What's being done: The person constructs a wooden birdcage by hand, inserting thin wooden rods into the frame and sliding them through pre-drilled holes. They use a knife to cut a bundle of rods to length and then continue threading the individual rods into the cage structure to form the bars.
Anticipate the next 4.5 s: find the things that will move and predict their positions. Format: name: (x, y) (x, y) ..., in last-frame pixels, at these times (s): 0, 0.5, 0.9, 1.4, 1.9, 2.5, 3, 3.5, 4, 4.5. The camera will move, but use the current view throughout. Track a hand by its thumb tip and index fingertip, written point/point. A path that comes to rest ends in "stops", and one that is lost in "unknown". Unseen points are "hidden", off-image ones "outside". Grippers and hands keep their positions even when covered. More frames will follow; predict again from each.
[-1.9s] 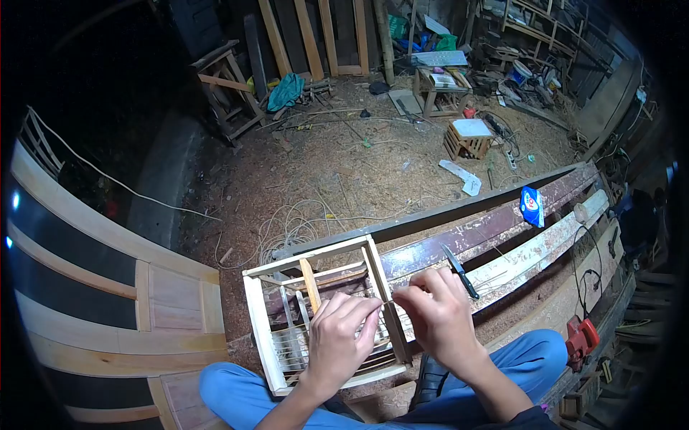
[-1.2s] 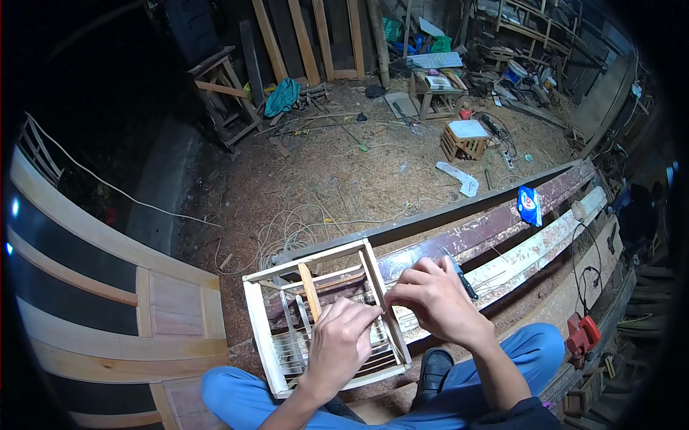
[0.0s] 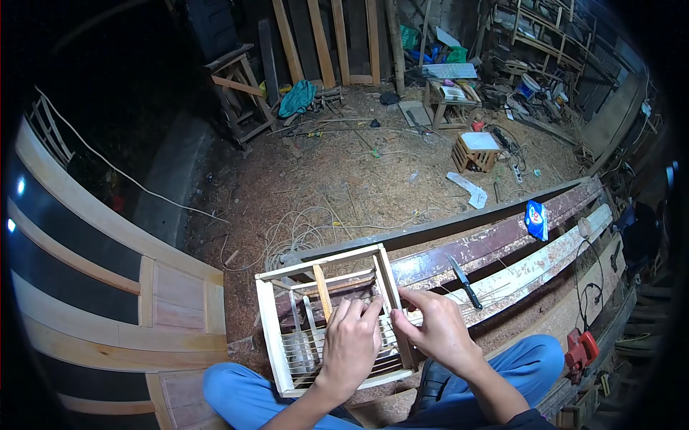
thin wooden rod: (383, 314) (383, 312) (384, 313) (383, 313) (384, 312) (375, 312) (379, 311) (352, 314) (340, 323) (342, 322)
left hand: (372, 315)/(379, 296) (373, 319)/(378, 304) (374, 323)/(379, 308) (375, 324)/(377, 308) (374, 322)/(377, 308) (367, 316)/(367, 312) (373, 312)/(375, 311) (316, 320)/(312, 307) (321, 331)/(318, 327) (324, 332)/(320, 330)
right hand: (395, 311)/(400, 288) (394, 308)/(397, 288) (394, 307)/(397, 288) (395, 307)/(397, 286) (395, 308)/(398, 288) (394, 309)/(396, 288) (395, 309)/(396, 287) (395, 302)/(396, 276) (369, 321)/(356, 309) (379, 323)/(361, 312)

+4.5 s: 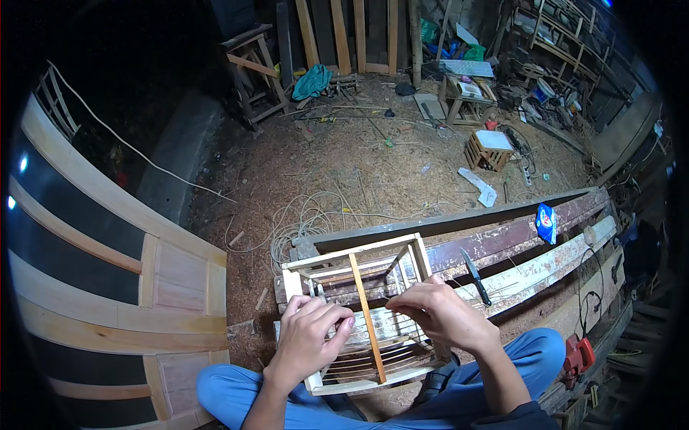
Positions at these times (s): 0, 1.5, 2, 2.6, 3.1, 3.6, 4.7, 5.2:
thin wooden rod: (371, 310) (365, 307) (366, 310) (380, 309) (397, 308) (401, 304) hidden (364, 317)
left hand: (352, 319)/(348, 318) (342, 319)/(335, 320) (341, 320)/(335, 316) (360, 313)/(361, 299) (388, 315)/(386, 308) (397, 311)/(397, 301) (342, 317)/(338, 302) (354, 328)/(352, 317)
right hand: (408, 312)/(391, 300) (410, 315)/(389, 301) (410, 317)/(388, 299) (435, 294)/(430, 272) (449, 291)/(449, 282) (434, 305)/(437, 294) (426, 303)/(417, 287) (381, 324)/(376, 310)

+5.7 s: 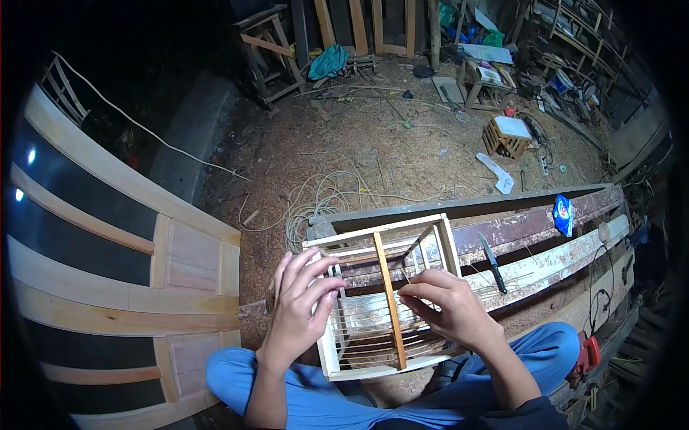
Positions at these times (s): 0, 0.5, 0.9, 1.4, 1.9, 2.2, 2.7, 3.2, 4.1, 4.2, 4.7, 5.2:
wooden birdcage frame: (385, 298) (386, 298) (385, 298) (384, 297) (385, 298) (382, 298) (387, 297) (387, 298) (386, 281) stops
thin wooden rod: (383, 296) (385, 302) (386, 303) (387, 304) (390, 309) (386, 310) (388, 310) hidden hidden hidden hidden hidden
left hand: (333, 291)/(340, 283) (366, 314)/(364, 307) (368, 314)/(363, 308) (365, 316)/(365, 309) (369, 321)/(370, 315) (364, 321)/(363, 314) (360, 322)/(360, 317) (359, 309)/(360, 294) (343, 269)/(349, 263) (346, 270)/(352, 262) (396, 306)/(406, 291) (534, 321)/(546, 306)
right hand: (407, 302)/(405, 291) (422, 310)/(413, 295) (425, 310)/(412, 296) (416, 308)/(415, 297) (421, 316)/(419, 305) (415, 314)/(413, 305) (416, 314)/(418, 305) (446, 282)/(451, 261) (452, 260)/(456, 251) (454, 258)/(457, 249) (480, 264)/(482, 246) (532, 246)/(535, 236)

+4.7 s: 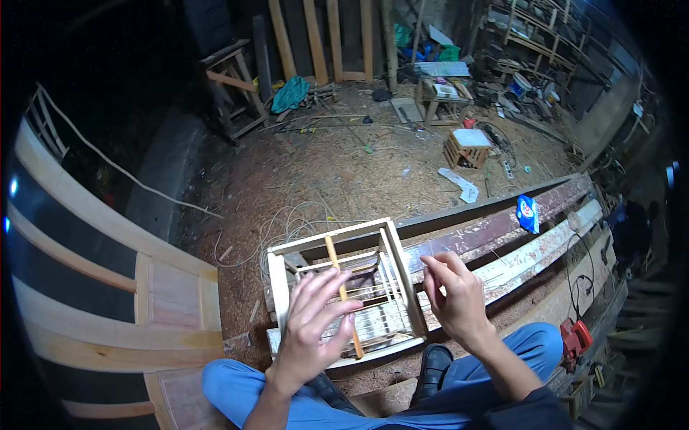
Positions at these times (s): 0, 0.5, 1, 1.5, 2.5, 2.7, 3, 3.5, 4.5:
thin wooden rod: hidden hidden hidden hidden (447, 299) (445, 302) (444, 302) (444, 302) (494, 277)
left hand: (348, 316)/(355, 303) (494, 317)/(504, 302) (435, 297)/(435, 290) (435, 303)/(434, 299) (433, 302)/(431, 297) (438, 309)/(436, 303) (435, 309)/(434, 304) (434, 306)/(432, 301) (470, 287)/(475, 279)
right hand: (426, 272)/(426, 256) (486, 249)/(487, 239) (465, 290)/(465, 286) (453, 298)/(453, 298) (457, 303)/(455, 299) (453, 308)/(453, 303) (455, 306)/(453, 303) (453, 306)/(452, 301) (502, 272)/(508, 263)

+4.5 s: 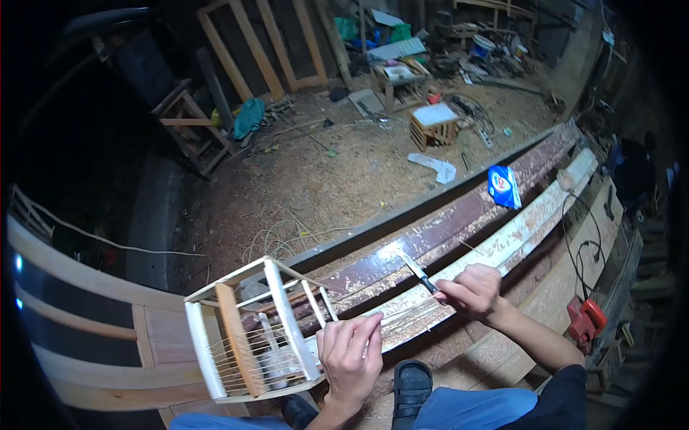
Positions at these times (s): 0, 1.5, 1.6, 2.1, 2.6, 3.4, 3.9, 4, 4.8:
wooden birdcage frame: (261, 329) (270, 331) (270, 331) (273, 334) (274, 334) (275, 328) (283, 333) stops
thin wooden rod: (413, 305) (263, 324) (261, 322) (262, 325) (264, 326) (239, 332) stops
left hand: (374, 324)/(376, 315) (241, 351)/(222, 323) (244, 350)/(227, 323) (248, 353)/(233, 334) (248, 352)/(232, 332) (224, 350)/(203, 324) (230, 355)/(205, 332) (230, 354)/(208, 334) (215, 347)/(212, 345)
right hand: (434, 292)/(439, 283) (286, 318)/(295, 316) (286, 315)/(295, 312) (286, 320)/(295, 315) (288, 322)/(296, 319) (271, 328)/(267, 322) (250, 333)/(247, 330) (251, 334)/(248, 330) (247, 337)/(242, 330)

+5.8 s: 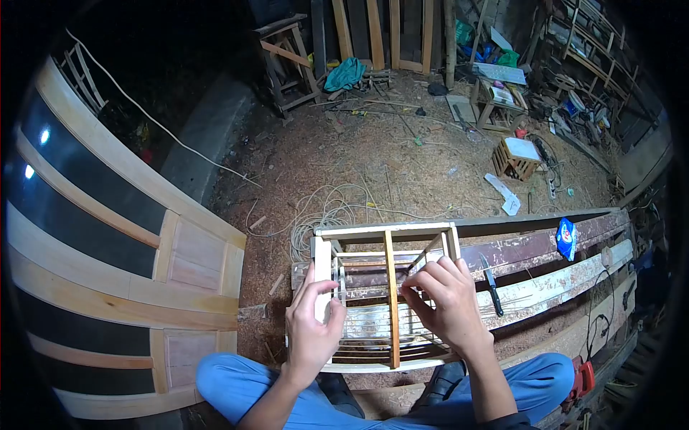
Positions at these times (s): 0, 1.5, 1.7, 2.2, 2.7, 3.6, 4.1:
thin wooden rod: (391, 285) (390, 284) (391, 285) (390, 285) (403, 284) (440, 284) (439, 282)
left hand: (336, 298)/(337, 290) (334, 301)/(332, 291) (334, 300)/(332, 291) (335, 301)/(334, 284) (378, 299)/(377, 281) (428, 305)/(435, 283) (427, 306)/(433, 282)
right hand: (405, 289)/(413, 286) (408, 289)/(405, 282) (413, 291)/(409, 280) (409, 291)/(403, 281) (452, 279)/(452, 274) (452, 293)/(461, 283) (452, 291)/(460, 283)

